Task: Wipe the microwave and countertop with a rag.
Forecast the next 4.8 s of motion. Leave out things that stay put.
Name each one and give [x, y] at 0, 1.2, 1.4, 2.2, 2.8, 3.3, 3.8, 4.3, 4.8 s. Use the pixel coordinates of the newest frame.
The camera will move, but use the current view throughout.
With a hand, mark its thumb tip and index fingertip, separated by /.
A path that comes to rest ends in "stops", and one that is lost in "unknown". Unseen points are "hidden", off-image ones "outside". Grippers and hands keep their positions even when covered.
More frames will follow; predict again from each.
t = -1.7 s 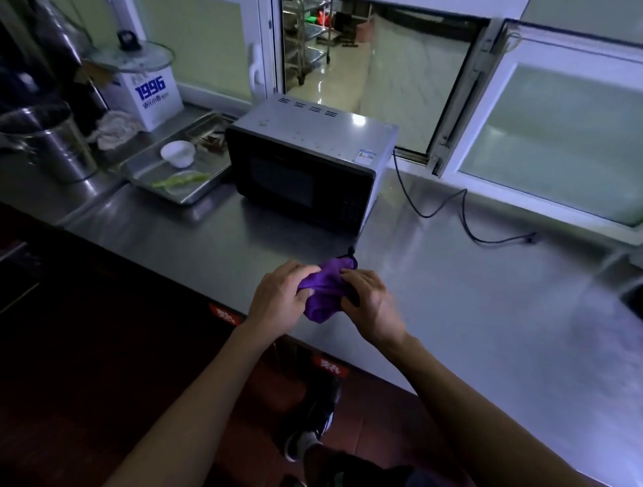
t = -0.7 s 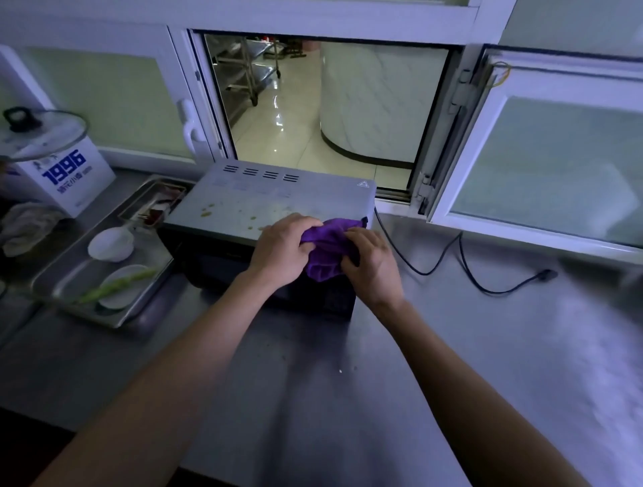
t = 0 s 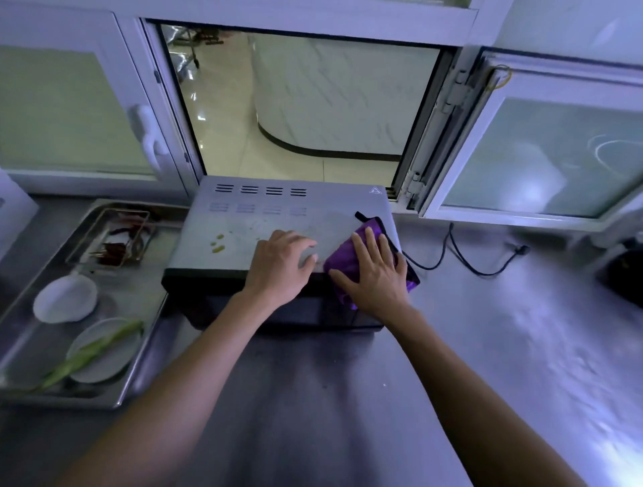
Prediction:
purple rag: [364, 261] [331, 250] [291, 242] [224, 230] [362, 236] [374, 228] [284, 209] [210, 212] [248, 247]
left hand: [312, 254]/[311, 243] [247, 268]/[240, 248] [203, 269]/[198, 247] [168, 259]/[172, 247] [298, 247]/[299, 235] [305, 236]/[304, 228] [205, 225]/[208, 223] [143, 234]/[151, 228] [191, 250]/[195, 238]
right hand: [333, 269]/[358, 233] [308, 247]/[320, 224] [264, 245]/[279, 221] [196, 232]/[216, 210] [339, 232]/[358, 215] [351, 222]/[369, 207] [257, 206]/[276, 189] [174, 217]/[197, 194] [219, 253]/[238, 224]

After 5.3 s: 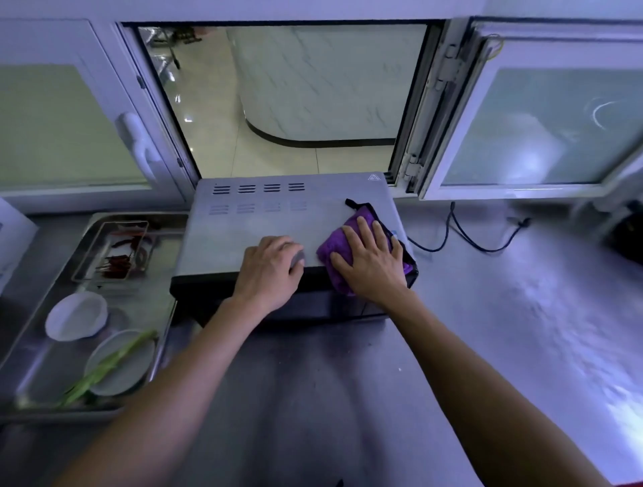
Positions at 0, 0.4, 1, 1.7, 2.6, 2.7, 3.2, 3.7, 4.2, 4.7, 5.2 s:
purple rag: [362, 251] [374, 235] [359, 193] [281, 205] [319, 259] [343, 261] [395, 263] [389, 270] [278, 287] [215, 306] [328, 297]
left hand: [299, 261]/[297, 250] [315, 248]/[312, 237] [318, 205]/[314, 208] [216, 223]/[215, 222] [249, 254]/[251, 246] [275, 258]/[276, 250] [330, 266]/[334, 260] [289, 273]/[301, 262] [182, 272]/[211, 265] [181, 277]/[202, 269] [282, 294]/[300, 275]
right hand: [334, 253]/[347, 225] [350, 237]/[362, 212] [335, 192]/[347, 174] [251, 205]/[267, 185] [293, 262]/[314, 236] [318, 261]/[340, 237] [377, 259]/[417, 249] [373, 258]/[415, 266] [257, 278]/[298, 294] [187, 298]/[232, 310] [316, 288]/[346, 302]

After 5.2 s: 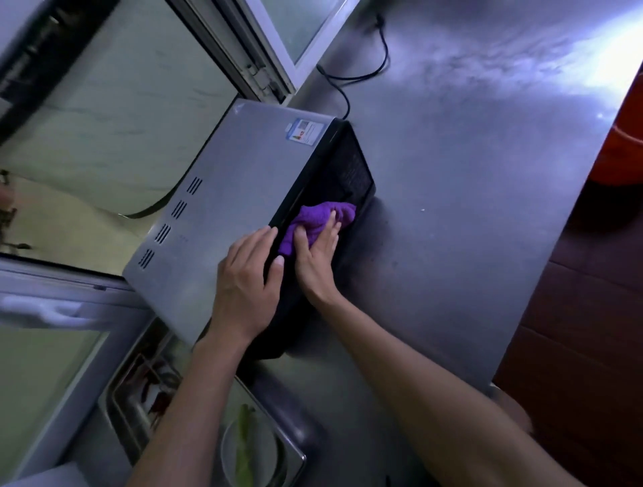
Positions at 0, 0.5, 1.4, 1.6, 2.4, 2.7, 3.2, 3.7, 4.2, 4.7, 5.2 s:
purple rag: [315, 223] [353, 158] [273, 332] [271, 335] [350, 192] [360, 177] [412, 196] [412, 220] [389, 209] [367, 242] [327, 318]
left hand: [277, 257]/[273, 231] [319, 184]/[313, 163] [224, 326]/[220, 295] [225, 327]/[221, 297] [296, 224]/[289, 198] [316, 196]/[306, 172] [367, 230]/[366, 215] [410, 261]/[398, 238] [398, 246]/[379, 220] [381, 276]/[358, 254] [337, 352]/[318, 326]
right hand: [298, 227]/[332, 211] [354, 151]/[376, 148] [252, 341]/[290, 325] [249, 344]/[288, 327] [337, 194]/[364, 183] [353, 178]/[371, 165] [406, 209]/[412, 180] [427, 229]/[414, 206] [399, 219]/[385, 198] [377, 251]/[361, 232] [338, 324]/[321, 302]

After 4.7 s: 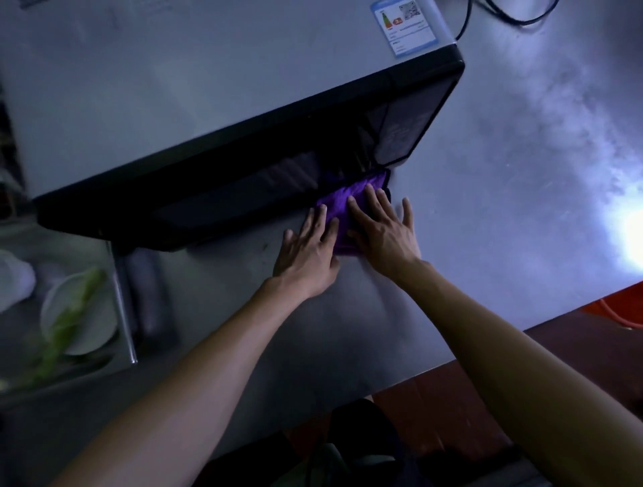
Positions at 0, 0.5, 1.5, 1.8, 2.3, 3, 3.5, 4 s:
purple rag: [351, 211] [253, 251] [235, 284] [320, 299] [358, 297] [234, 278] [217, 269] [262, 254]
left hand: [335, 254]/[332, 214] [238, 288]/[238, 250] [225, 324]/[223, 302] [311, 333]/[304, 316] [340, 342]/[340, 309] [225, 319]/[220, 296] [195, 305]/[198, 268] [235, 283]/[242, 249]
right hand: [351, 228]/[353, 195] [258, 265]/[259, 231] [241, 308]/[236, 273] [327, 325]/[322, 287] [363, 321]/[358, 283] [249, 291]/[229, 262] [226, 283]/[213, 251] [272, 262]/[260, 232]

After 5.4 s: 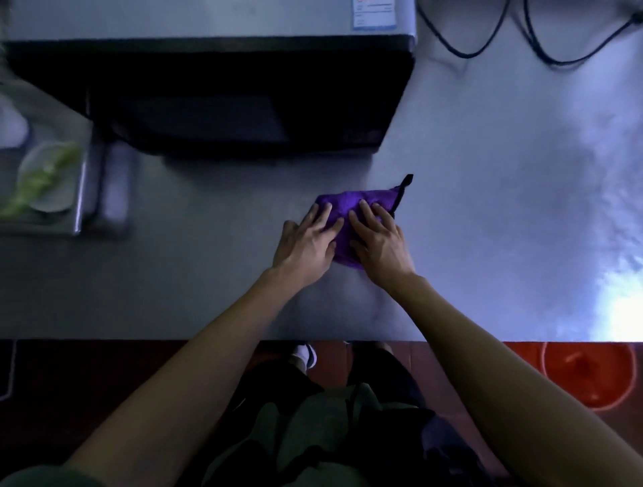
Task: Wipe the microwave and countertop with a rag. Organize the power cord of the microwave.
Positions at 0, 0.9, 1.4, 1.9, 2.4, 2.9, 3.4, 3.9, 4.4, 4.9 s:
purple rag: [352, 223] [248, 284] [389, 318] [536, 350] [641, 332] outside outside outside outside outside
left hand: [333, 240]/[338, 216] [225, 318]/[223, 282] [370, 350]/[375, 322] [522, 374]/[536, 344] outside outside outside outside outside [578, 109]/[567, 84]
right hand: [355, 241]/[354, 212] [245, 315]/[240, 274] [390, 355]/[388, 311] [544, 382]/[543, 344] outside outside outside outside outside [627, 116]/[611, 98]

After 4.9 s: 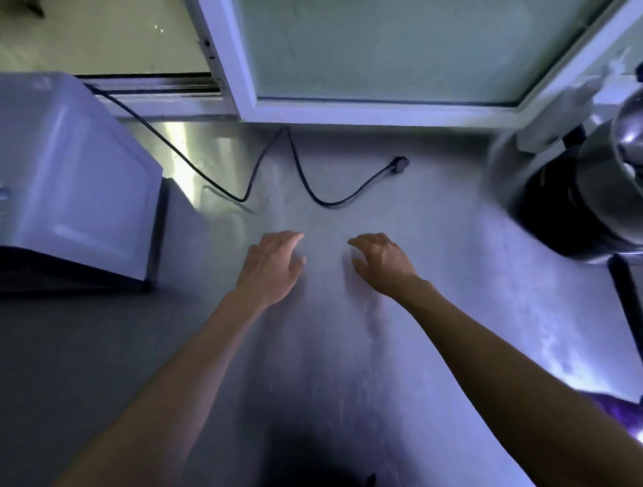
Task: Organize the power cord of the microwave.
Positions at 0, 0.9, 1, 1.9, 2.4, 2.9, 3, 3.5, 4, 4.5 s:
black power cord: [286, 129] [289, 134] [295, 133] [317, 195] [250, 191] [156, 74] [150, 56] [191, 20] [300, 94] [300, 108]
left hand: [302, 256]/[298, 232] [263, 179]/[266, 174] [261, 183]/[266, 176] [212, 248]/[233, 231] [151, 264]/[160, 246] [125, 205]/[104, 158] [130, 199]/[79, 127] [173, 154]/[167, 140] [179, 177]/[182, 169] [162, 126]/[170, 132]
right hand: [358, 258]/[352, 239] [318, 219]/[311, 210] [320, 221]/[314, 206] [326, 214]/[322, 187] [250, 211]/[240, 190] [27, 83]/outside outside [4, 1]/outside [314, 92]/[303, 67] [339, 150]/[334, 111]

